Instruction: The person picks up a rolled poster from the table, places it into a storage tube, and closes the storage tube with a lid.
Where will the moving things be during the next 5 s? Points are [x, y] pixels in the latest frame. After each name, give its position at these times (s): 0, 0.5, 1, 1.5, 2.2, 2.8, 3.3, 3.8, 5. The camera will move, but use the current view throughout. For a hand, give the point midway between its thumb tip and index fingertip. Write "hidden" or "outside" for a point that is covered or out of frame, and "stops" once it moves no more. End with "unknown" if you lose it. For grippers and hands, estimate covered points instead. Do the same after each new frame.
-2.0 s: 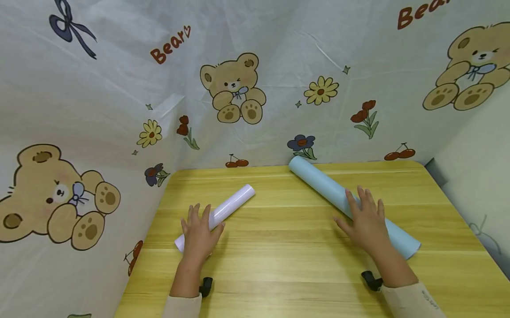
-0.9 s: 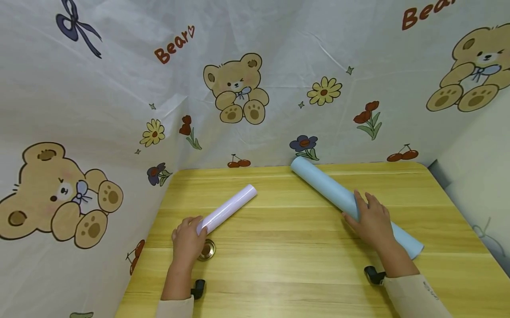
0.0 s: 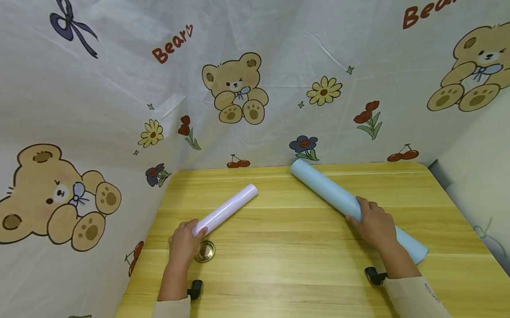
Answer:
rolled lavender poster: [218, 216] [219, 215] [220, 216] [221, 211] [220, 209] [217, 206] [215, 205] [215, 203] [223, 204]
left hand: [203, 226] [201, 229] [199, 229] [202, 225] [198, 217] [186, 216] stops

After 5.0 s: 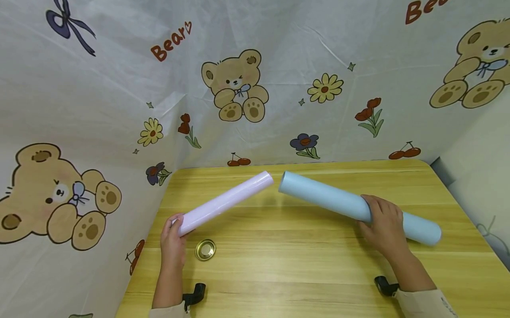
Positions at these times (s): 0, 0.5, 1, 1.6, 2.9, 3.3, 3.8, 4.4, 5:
rolled lavender poster: [223, 202] [228, 205] [229, 209] [226, 211] stops
light blue storage tube: [357, 207] [356, 207] [355, 209] [353, 210] [350, 214] [348, 214] [347, 214] stops
right hand: [366, 211] [365, 212] [365, 212] [362, 214] [357, 218] unknown

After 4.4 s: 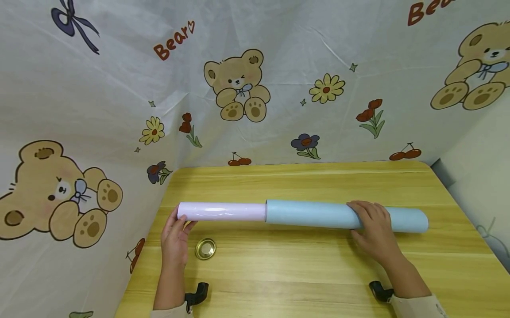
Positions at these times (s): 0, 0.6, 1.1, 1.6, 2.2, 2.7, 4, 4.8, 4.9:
light blue storage tube: [346, 216] [344, 216] [342, 217] [340, 218] [338, 217] [336, 217] [334, 219] stops
left hand: [185, 210] [187, 210] [188, 211] [189, 211] [192, 211] [194, 211] [198, 210] stops

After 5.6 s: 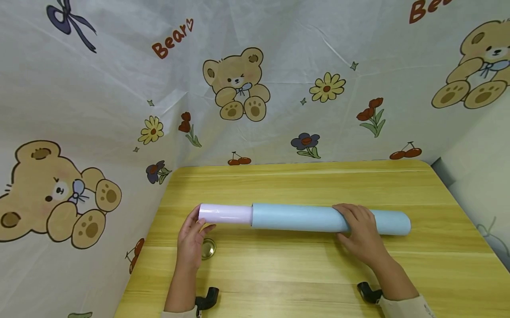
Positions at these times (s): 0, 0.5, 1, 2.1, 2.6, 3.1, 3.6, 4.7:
light blue storage tube: [331, 219] [330, 220] [329, 220] [326, 221] [325, 221] [324, 222] [323, 223] [321, 224]
left hand: [205, 212] [208, 212] [210, 213] [216, 215] [218, 216] [219, 217] [221, 218] [225, 221]
right hand: [340, 222] [339, 223] [338, 223] [335, 224] [335, 224] [334, 224] [332, 225] [330, 227]

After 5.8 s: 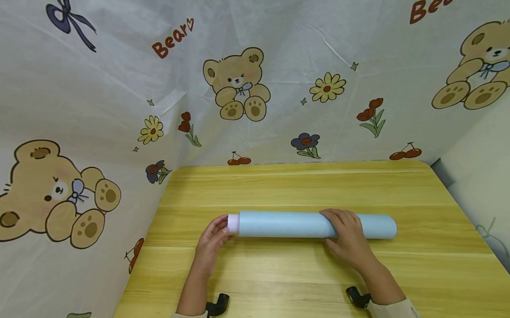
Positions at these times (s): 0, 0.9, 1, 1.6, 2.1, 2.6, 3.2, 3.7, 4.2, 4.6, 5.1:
left hand: [231, 223] [239, 224] [239, 224] [240, 224] [240, 224] [229, 223] [216, 229] [216, 242] [215, 250] stops

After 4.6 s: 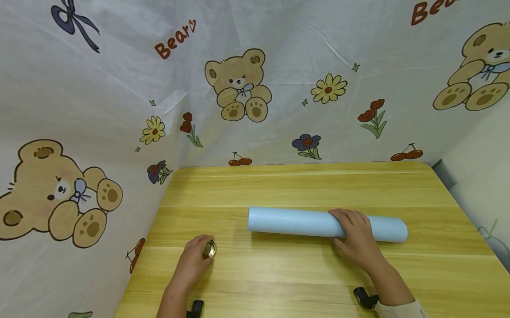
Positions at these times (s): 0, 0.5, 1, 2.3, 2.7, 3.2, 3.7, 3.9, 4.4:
light blue storage tube: [327, 225] [327, 225] [325, 225] hidden [319, 226] [317, 227] [315, 228] [314, 229] [310, 230]
round gold metal lid: [209, 249] [209, 248] [212, 241] [226, 226] [229, 226] [234, 224] [234, 224] hidden hidden
left hand: [216, 250] [217, 247] [221, 237] [230, 224] [232, 222] stops

